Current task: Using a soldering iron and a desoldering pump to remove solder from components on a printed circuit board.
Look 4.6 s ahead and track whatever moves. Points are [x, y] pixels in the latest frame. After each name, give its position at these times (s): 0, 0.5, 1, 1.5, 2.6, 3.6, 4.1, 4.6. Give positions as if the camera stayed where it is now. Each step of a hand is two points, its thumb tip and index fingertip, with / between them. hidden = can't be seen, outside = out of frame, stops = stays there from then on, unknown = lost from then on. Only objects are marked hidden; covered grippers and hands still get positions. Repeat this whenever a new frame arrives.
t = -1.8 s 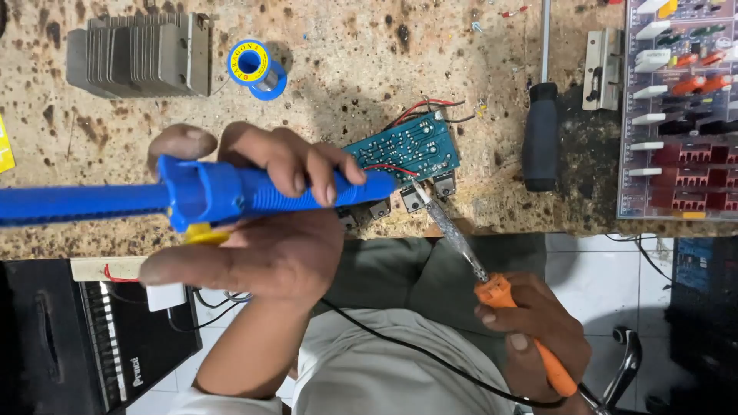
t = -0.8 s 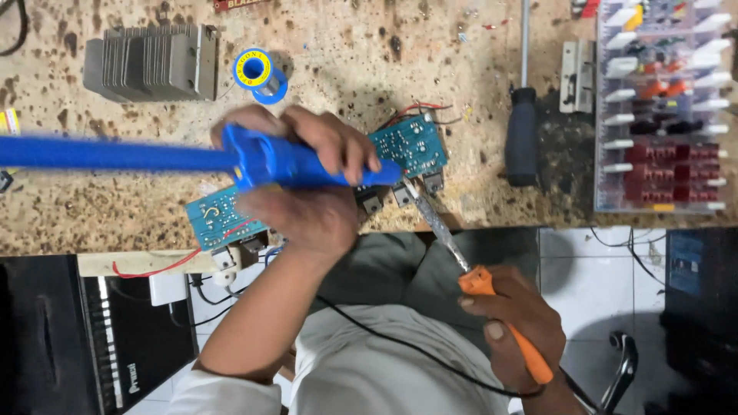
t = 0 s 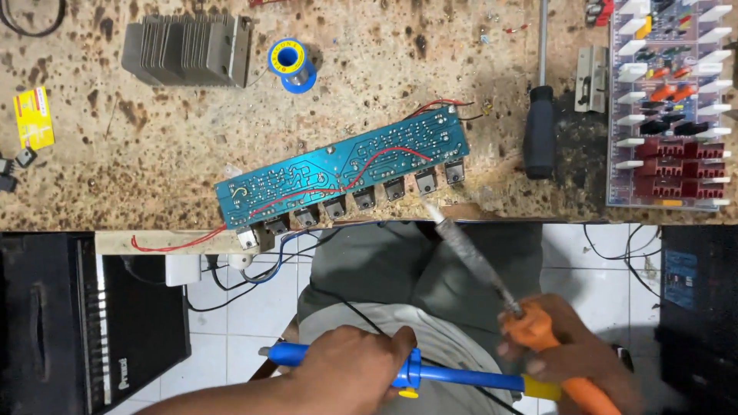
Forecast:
blue and yellow desoldering pump: [406, 371] [420, 356] [346, 253] [363, 227] [287, 132] [329, 117] [394, 331] [426, 369]
orange-handled soldering iron: [526, 323] [447, 303] [499, 284] [493, 274] [497, 259] [495, 260] [615, 287] [450, 326]
left hand: [388, 393]/[393, 350] [407, 341]/[414, 330] [384, 240]/[375, 223] [398, 216]/[384, 180] [244, 198]/[289, 110] [315, 158]/[340, 100] [405, 361]/[391, 319] [405, 362]/[419, 338]
right hand: [572, 389]/[529, 372] [489, 371]/[450, 324] [516, 329]/[501, 299] [514, 315]/[488, 295] [525, 286]/[495, 281] [520, 291]/[491, 282] [642, 373]/[612, 323] [485, 389]/[453, 369]

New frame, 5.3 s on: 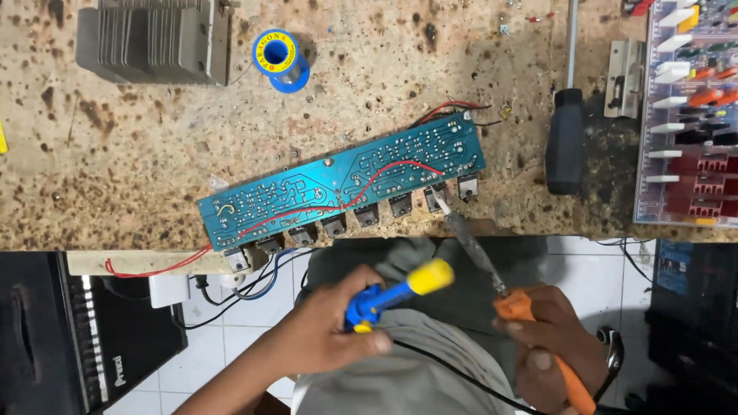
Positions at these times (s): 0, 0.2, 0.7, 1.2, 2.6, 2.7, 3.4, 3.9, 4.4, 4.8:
blue and yellow desoldering pump: [369, 305] [358, 292] [358, 272] [352, 235] [254, 207] [258, 204] [211, 321] [404, 388] [329, 377] [385, 336]
orange-handled soldering iron: [511, 304] [506, 298] [505, 293] [511, 289] [518, 279] [517, 279] [545, 316] [532, 360] [404, 387] [507, 308]
left hand: [391, 345]/[379, 305] [357, 313]/[376, 288] [326, 277]/[380, 267] [327, 236]/[363, 195] [203, 296]/[243, 166] [209, 293]/[251, 165] outside/[205, 260] [387, 409]/[395, 367] [419, 383]/[421, 372] [392, 351]/[392, 327]
right hand: [544, 352]/[515, 323] [536, 343]/[508, 317] [538, 334]/[504, 314] [554, 322]/[519, 313] [558, 315]/[521, 306] [557, 313]/[522, 308] [593, 362]/[555, 346] [511, 408]/[532, 410] outside [546, 358]/[515, 331]

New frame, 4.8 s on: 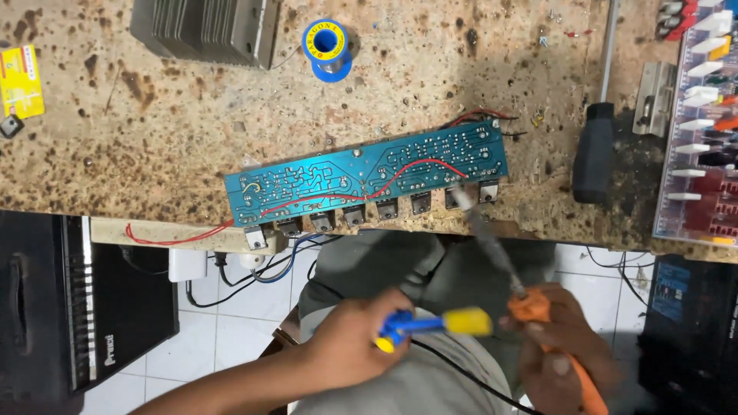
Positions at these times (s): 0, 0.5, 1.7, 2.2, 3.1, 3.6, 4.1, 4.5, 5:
blue and yellow desoldering pump: [399, 326] [358, 264] [232, 228] [260, 202] [388, 345] [433, 405] [426, 368] [394, 317] [343, 270]
orange-handled soldering iron: [528, 304] [496, 295] [509, 284] [509, 283] [646, 330] [498, 379] [507, 334] [536, 305] [504, 294]
left hand: [405, 341]/[407, 317] [391, 250]/[378, 214] [174, 341]/[218, 193] [208, 283]/[256, 167] [404, 364]/[395, 338] outside/[422, 384] [403, 383]/[423, 347] [417, 358]/[407, 304] [335, 296]/[370, 255]
right hand: [565, 354]/[534, 327] [520, 334]/[498, 312] [545, 316]/[513, 309] [548, 315]/[514, 307] [650, 361]/[612, 312] outside [562, 414]/[491, 368] [571, 347]/[538, 324] [542, 330]/[509, 311]

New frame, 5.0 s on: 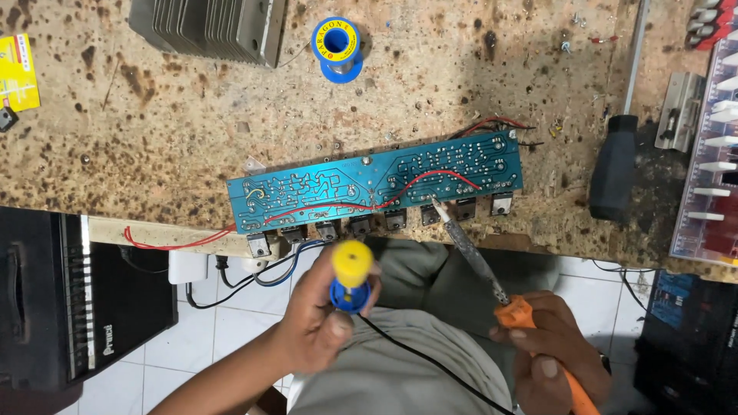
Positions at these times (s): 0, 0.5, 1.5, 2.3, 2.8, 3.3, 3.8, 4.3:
blue and yellow desoldering pump: [349, 290] [291, 297] [288, 229] [406, 374] [440, 405] [412, 370] [383, 334] [367, 297]
orange-handled soldering iron: [513, 312] [512, 309] [514, 305] [675, 361] [480, 394] [545, 332] [506, 341] [554, 331]
left hand: [342, 321]/[377, 272] [254, 383]/[285, 269] [256, 323]/[274, 194] [399, 409]/[407, 358] [425, 393]/[451, 346] [394, 376]/[415, 333] [470, 354]/[478, 352] [409, 318]/[386, 288]
right hand: [552, 353]/[518, 330] [550, 349]/[517, 328] [554, 345]/[515, 329] outside/[626, 383] outside [578, 385]/[553, 359] outside/[516, 368] [593, 402]/[556, 359]

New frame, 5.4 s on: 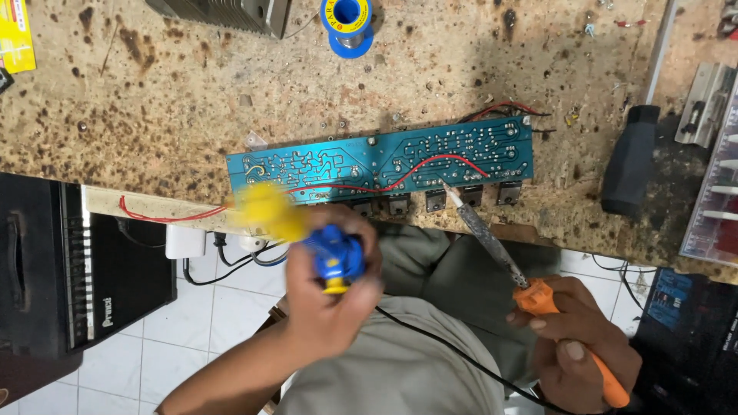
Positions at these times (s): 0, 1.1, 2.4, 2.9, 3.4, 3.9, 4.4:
blue and yellow desoldering pump: [332, 254] [325, 215] [424, 408] [422, 365] [345, 239] [369, 194] [317, 198]
orange-handled soldering iron: [534, 296] [534, 299] [506, 384] [606, 340] [500, 307] [491, 304] [489, 301]
left hand: [377, 269]/[348, 236] [276, 207]/[319, 182] [395, 401]/[418, 377] [416, 382]/[424, 354] [373, 225]/[353, 211] [389, 189]/[368, 171] [369, 187]/[342, 186]
right hand: [567, 335]/[533, 322] [570, 337]/[528, 327] outside [629, 358]/[602, 331] [525, 356]/[506, 320] [514, 346]/[494, 319] [520, 334]/[489, 322]

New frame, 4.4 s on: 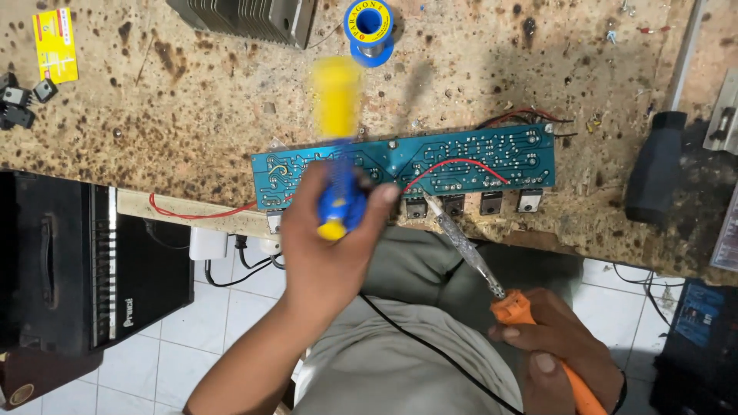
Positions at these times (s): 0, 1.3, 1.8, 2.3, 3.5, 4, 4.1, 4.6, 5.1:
blue and yellow desoldering pump: [340, 198] [232, 256] [196, 260] [201, 266] [267, 260] [355, 329] [391, 344] [441, 394] [406, 357]
orange-handled soldering iron: [510, 307] [503, 286] [524, 324] [506, 310] [515, 307] [665, 360] [711, 360] [495, 377] [562, 341]
left hand: [391, 188]/[365, 187] [131, 308]/[243, 220] [117, 328]/[190, 221] [137, 354]/[193, 230] [243, 351]/[261, 228] [392, 383]/[370, 321] [405, 366]/[403, 338] [424, 386]/[436, 360] [413, 371]/[416, 348]
right hand: [542, 340]/[509, 327] [466, 319]/[480, 319] [535, 377]/[522, 350] [539, 353]/[508, 342] [541, 344]/[519, 346] outside/[649, 364] outside/[724, 352] outside [600, 401]/[560, 366]

